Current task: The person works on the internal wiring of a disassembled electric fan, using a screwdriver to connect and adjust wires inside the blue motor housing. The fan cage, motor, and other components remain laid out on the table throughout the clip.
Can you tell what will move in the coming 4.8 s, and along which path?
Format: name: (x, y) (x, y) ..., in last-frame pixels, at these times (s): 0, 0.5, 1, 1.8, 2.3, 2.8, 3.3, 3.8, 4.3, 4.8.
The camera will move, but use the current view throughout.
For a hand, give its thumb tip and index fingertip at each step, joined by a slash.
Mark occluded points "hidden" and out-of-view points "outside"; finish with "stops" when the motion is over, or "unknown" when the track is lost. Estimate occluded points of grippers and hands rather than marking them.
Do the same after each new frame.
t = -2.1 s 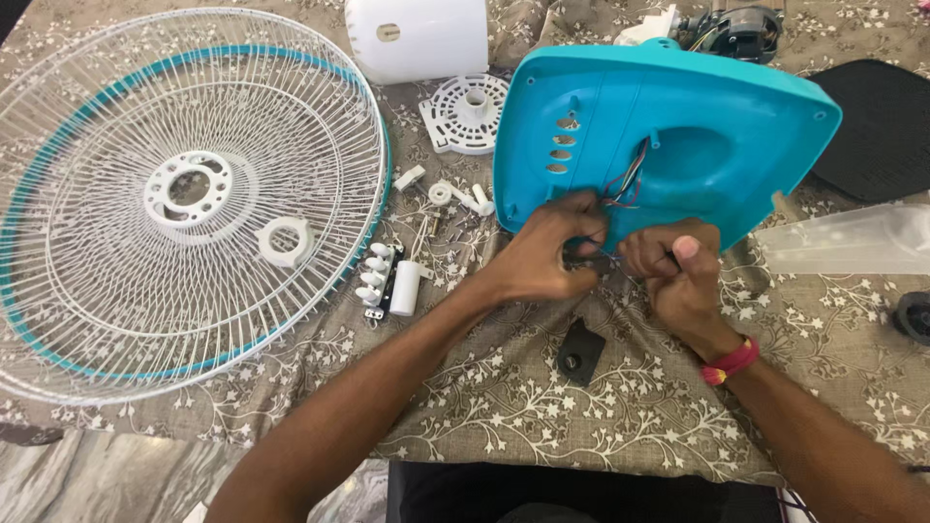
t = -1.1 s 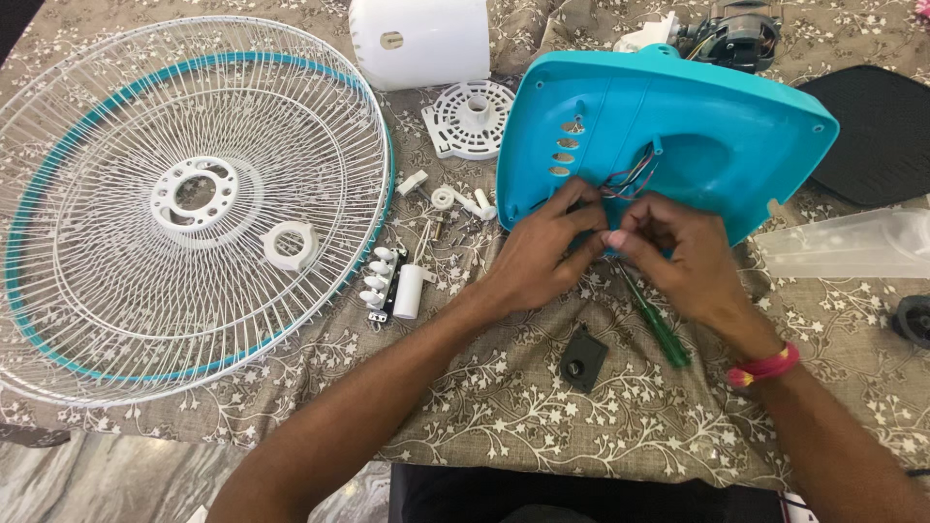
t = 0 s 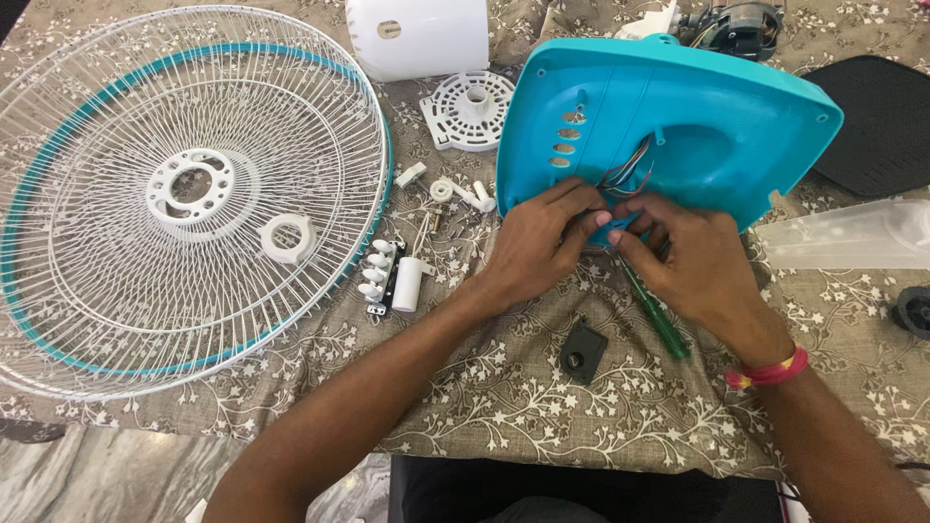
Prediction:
left hand: (606, 217)/(601, 212) (607, 225)/(604, 217) (608, 225)/(606, 217) (611, 233)/(607, 224) (614, 243)/(606, 228) (613, 245)/(610, 232) (619, 252)/(619, 236) (621, 247)/(619, 234) (620, 247)/(630, 231) (612, 244)/(629, 232)
right hand: (615, 238)/(621, 215) (612, 245)/(618, 225) (633, 239)/(627, 219) (622, 252)/(618, 239) (621, 250)/(623, 242) (630, 247)/(627, 241) (634, 250)/(631, 246) (633, 256)/(629, 253) (641, 253)/(644, 244) (641, 244)/(649, 227)

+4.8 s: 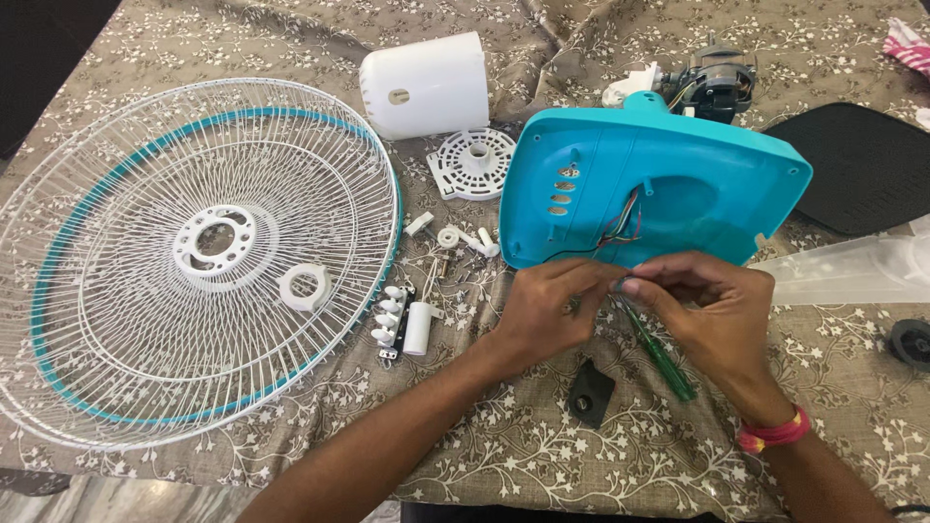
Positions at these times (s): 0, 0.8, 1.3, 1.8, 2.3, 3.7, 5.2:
green-handled screwdriver: (660, 356) (660, 356) (660, 356) (660, 356) (660, 356) (663, 289) (687, 298)
right hand: (632, 283)/(639, 268) (644, 289)/(633, 289) (651, 280)/(645, 276) (625, 294)/(631, 282) (629, 291)/(634, 274) (629, 298)/(623, 295) (630, 278)/(641, 264)

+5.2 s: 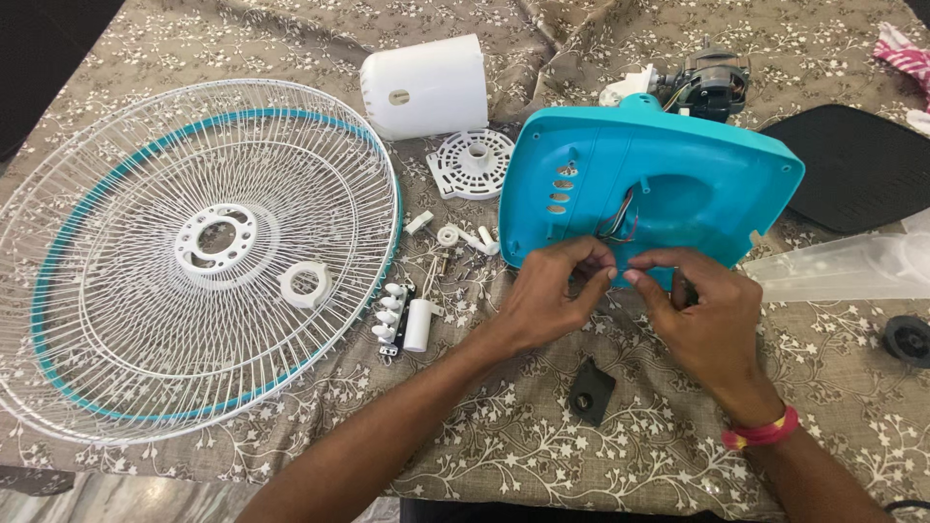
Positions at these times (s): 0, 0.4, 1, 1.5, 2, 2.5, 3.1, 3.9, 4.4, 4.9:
green-handled screwdriver: (683, 291) (684, 295) (673, 289) (698, 277) (681, 278) (661, 281) (684, 286) (688, 312) (674, 241) (632, 260)
left hand: (611, 276)/(607, 268) (613, 284)/(613, 276) (626, 292)/(618, 281) (622, 284)/(620, 275) (598, 291)/(608, 281) (581, 294)/(596, 288) (592, 293)/(594, 289) (588, 289)/(595, 286) stops
right hand: (627, 273)/(639, 259) (634, 273)/(638, 264) (639, 269)/(644, 266) (626, 292)/(635, 277) (624, 295)/(626, 282) (648, 292)/(645, 261) (673, 340)/(650, 224) (662, 334)/(644, 301) (674, 241)/(673, 203) (638, 267)/(629, 222)

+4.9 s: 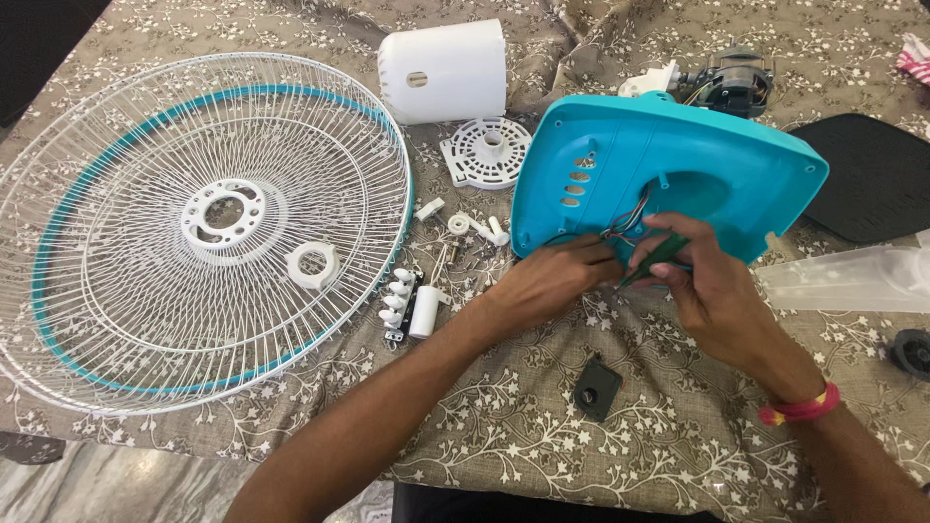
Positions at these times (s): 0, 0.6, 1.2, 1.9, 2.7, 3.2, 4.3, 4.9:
right hand: (656, 266)/(650, 219) (658, 266)/(649, 221) (659, 270)/(644, 226) (658, 271)/(648, 230) (653, 268)/(655, 228) (651, 269)/(652, 230) (647, 279)/(648, 247) (632, 268)/(653, 245)

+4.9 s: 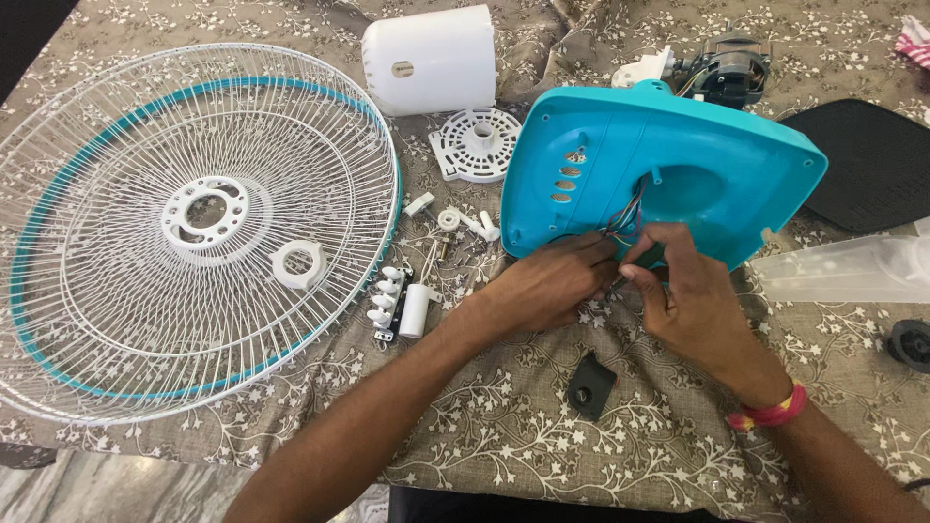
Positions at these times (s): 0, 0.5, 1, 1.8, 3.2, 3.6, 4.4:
green-handled screwdriver: (645, 260) (652, 268) (701, 277) (656, 302) stops
left hand: (594, 297)/(612, 269) (594, 296)/(603, 279) (607, 265)/(605, 250) (619, 270)/(614, 262) (629, 275)/(630, 263) (632, 281)/(635, 267) (636, 273)/(635, 259)
right hand: (626, 266)/(647, 242) (626, 275)/(645, 261) (670, 280)/(684, 272) (654, 270)/(648, 258) (648, 274)/(654, 263) (651, 271)/(657, 257) (649, 269)/(656, 254)

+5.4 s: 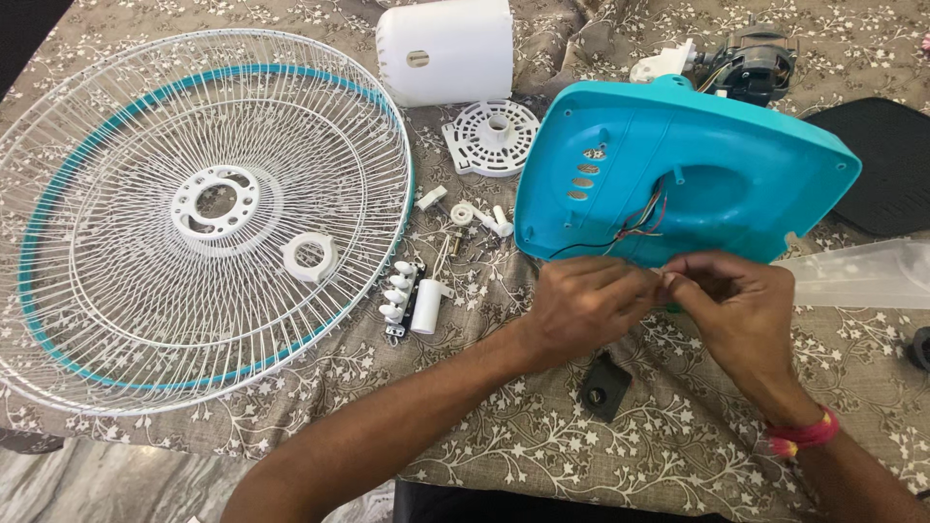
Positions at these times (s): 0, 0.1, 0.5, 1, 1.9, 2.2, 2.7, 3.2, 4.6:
left hand: (658, 290)/(645, 290) (668, 295)/(652, 287) (658, 286)/(639, 284) (654, 294)/(649, 282) (658, 292)/(651, 273) (662, 274)/(643, 268) (637, 259)/(650, 255) (627, 265)/(648, 258) (648, 275)/(651, 260)
right hand: (672, 279)/(666, 269) (673, 275)/(666, 270) (675, 273)/(671, 265) (672, 276)/(665, 271) (673, 274)/(663, 272) (671, 281)/(666, 266) (663, 273)/(656, 256) (661, 279)/(662, 262) (671, 292)/(679, 289)

